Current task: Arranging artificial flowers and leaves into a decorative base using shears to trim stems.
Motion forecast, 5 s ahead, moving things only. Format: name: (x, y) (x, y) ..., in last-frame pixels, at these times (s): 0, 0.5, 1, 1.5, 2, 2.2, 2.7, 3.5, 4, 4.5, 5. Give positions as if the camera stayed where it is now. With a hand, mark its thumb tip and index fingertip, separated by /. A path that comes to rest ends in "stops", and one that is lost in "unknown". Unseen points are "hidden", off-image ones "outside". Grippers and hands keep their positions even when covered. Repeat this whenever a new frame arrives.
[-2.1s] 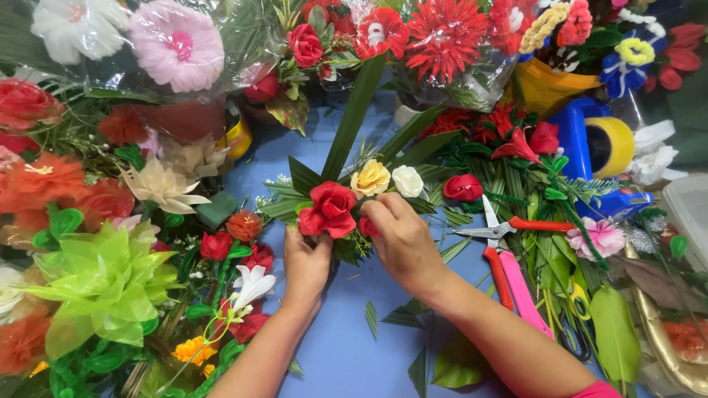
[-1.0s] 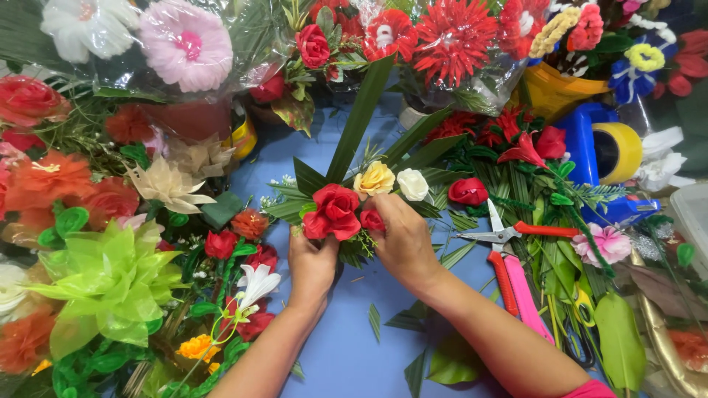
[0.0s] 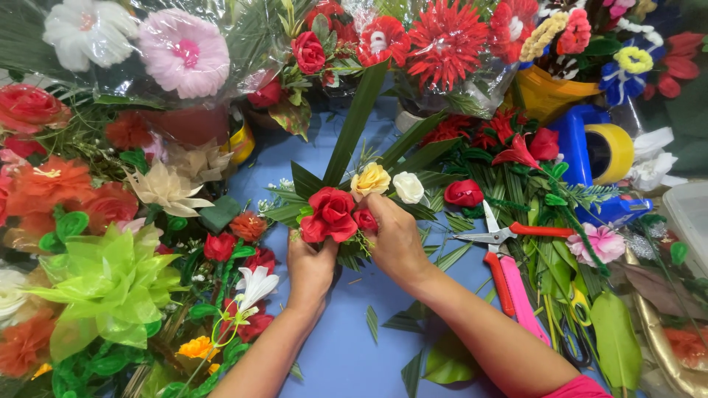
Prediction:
small red rosebud: (366, 220) (370, 221) (374, 219) (371, 217) (371, 216) (361, 224) (355, 233) stops
large lime green fabric flower bunch: (107, 287) (107, 287) (107, 287) (107, 287) (107, 287) (107, 287) (107, 287) (107, 287) (107, 287) (107, 287) (82, 293)
white lily stem: (257, 286) (257, 286) (257, 286) (257, 286) (257, 286) (257, 286) (257, 286) (257, 286) (257, 286) (276, 310) (280, 313)
red rose with fuzzy green stem: (219, 247) (219, 247) (219, 247) (219, 247) (219, 247) (219, 247) (219, 247) (219, 247) (219, 247) (232, 242) (191, 230)
left hand: (338, 229)/(322, 214) (335, 233)/(323, 227) (333, 232)/(322, 225) (328, 230)/(320, 229) (326, 233)/(318, 227) (320, 232)/(309, 223) (329, 257)/(307, 238) (370, 376)/(370, 362) (230, 297)/(210, 284) (232, 280)/(225, 274) (196, 264)/(188, 264)
right hand: (365, 223)/(362, 218) (364, 238)/(360, 198) (380, 242)/(383, 204) (437, 223)/(438, 207) (455, 204)/(441, 184) (447, 212)/(435, 191) (438, 224)/(430, 201) (439, 224)/(439, 200) (439, 223)/(441, 199) (438, 223)/(437, 201) (437, 225)/(433, 203)

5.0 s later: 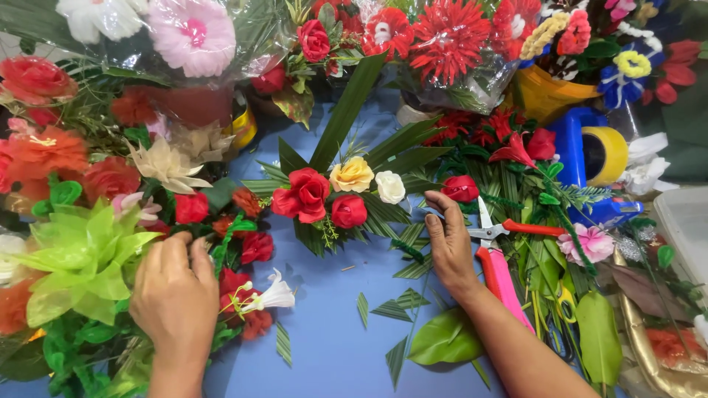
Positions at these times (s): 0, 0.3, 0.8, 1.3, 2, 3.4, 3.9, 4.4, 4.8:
large lime green fabric flower bunch: (84, 258) (86, 258) (96, 257) (50, 268) (84, 265) (84, 265) (84, 265) (72, 258) (62, 252)
white lily stem: (274, 293) (271, 286) (281, 309) (254, 280) hidden hidden hidden (264, 304) (264, 304)
red rose with fuzzy green stem: (191, 207) (210, 200) (256, 217) (187, 196) (190, 204) stops
left hand: (195, 240)/(187, 239) (212, 239)/(200, 228) (246, 279)/(232, 262) (177, 250)/(168, 237) (280, 254)/(261, 217) (302, 260)/(263, 217) (280, 308)/(276, 256) (167, 266)/(120, 244) (140, 255)/(141, 231)
right hand: (431, 216)/(429, 195) (431, 216)/(428, 194) (429, 217)/(427, 195) (428, 217)/(425, 196) (416, 223)/(416, 197) (424, 228)/(433, 196) stops

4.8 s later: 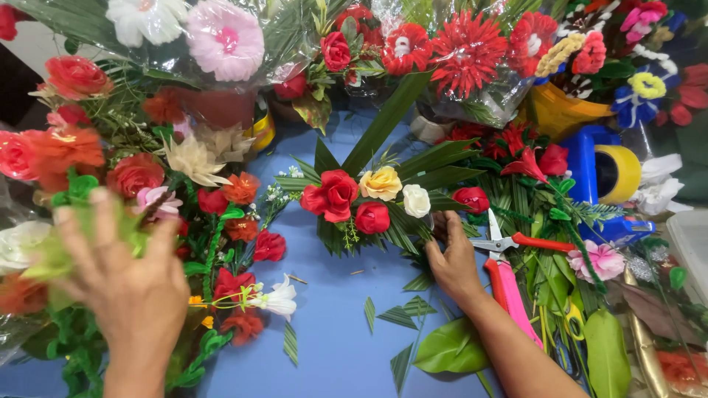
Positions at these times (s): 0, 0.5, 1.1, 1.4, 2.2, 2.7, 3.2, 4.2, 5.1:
large lime green fabric flower bunch: (94, 238) (68, 235) (66, 225) (70, 226) (66, 232) (84, 230) (72, 234) stops
red rose with fuzzy green stem: (212, 200) (212, 200) (212, 200) (212, 200) (212, 200) (225, 207) (178, 195) (187, 205) (187, 205)
left hand: (163, 246)/(167, 223) (131, 228)/(74, 197) (115, 227)/(128, 225) (144, 227)/(110, 198) (163, 243)/(161, 231) (229, 245)/(208, 237) (195, 231)/(177, 236) (193, 238)/(180, 240) (203, 238)/(187, 231)

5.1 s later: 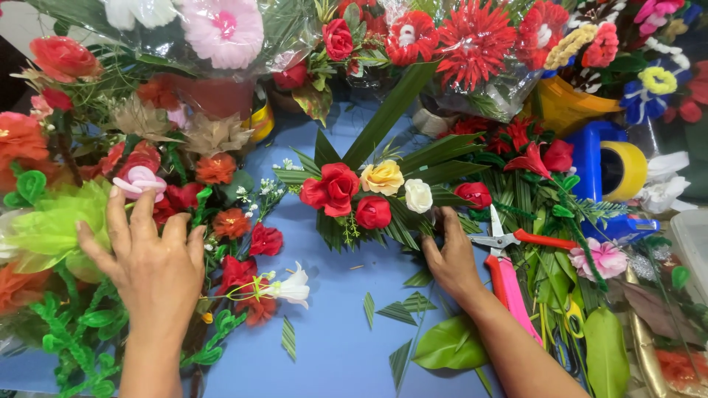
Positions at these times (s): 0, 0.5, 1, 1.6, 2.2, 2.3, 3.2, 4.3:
large lime green fabric flower bunch: (64, 227) (75, 229) (75, 229) (75, 229) (75, 229) (75, 229) (89, 224) (78, 234)
left hand: (199, 230)/(183, 222) (133, 263)/(119, 253) (111, 287)/(80, 277) (110, 290)/(68, 287) (132, 298)/(91, 285) (138, 297)/(93, 285) (162, 287)/(122, 276) (117, 292)/(105, 289)

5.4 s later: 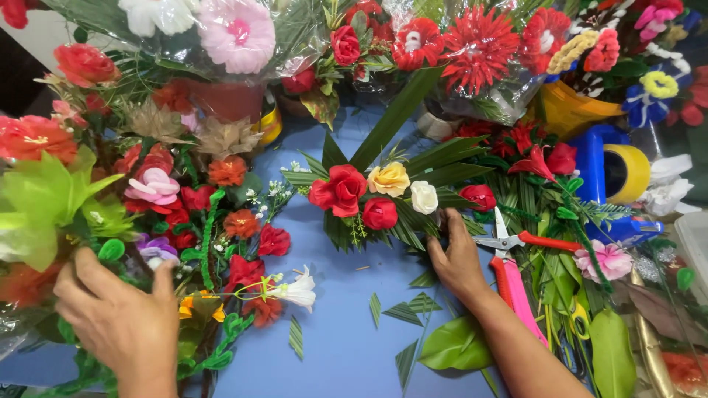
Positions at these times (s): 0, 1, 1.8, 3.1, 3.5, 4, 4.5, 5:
large lime green fabric flower bunch: (46, 205) (20, 238) (193, 180) (58, 116) (65, 117) stops
white lily stem: (297, 291) (297, 291) (297, 291) (297, 291) (297, 291) (316, 250) (318, 240) (49, 150)
left hand: (169, 262)/(83, 253) (56, 289)/(24, 286) (197, 241)/(155, 207) (130, 203)/(62, 168) (256, 306)/(252, 284) (255, 261)/(268, 249) (261, 254)/(272, 245) (98, 223)/(100, 204)

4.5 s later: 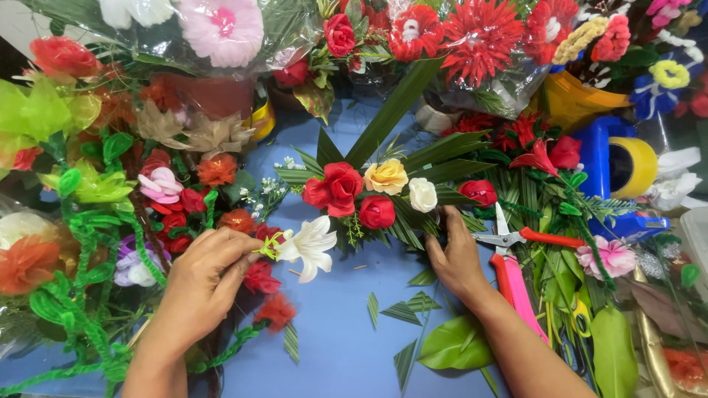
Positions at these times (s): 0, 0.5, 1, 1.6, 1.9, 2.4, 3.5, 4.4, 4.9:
large lime green fabric flower bunch: (42, 115) (42, 115) (42, 115) (42, 115) (42, 115) (42, 115) (42, 115) (1, 149) (50, 138)
white lily stem: (308, 245) outside (114, 114) (187, 151) stops
left hand: (251, 256)/(263, 246) (73, 228)/(75, 209) (153, 187)/(135, 177) (216, 227)/(174, 205) (211, 251)/(176, 211) (191, 254)/(185, 211) (176, 254)/(168, 201) (54, 287)/outside (163, 262)/(105, 241)

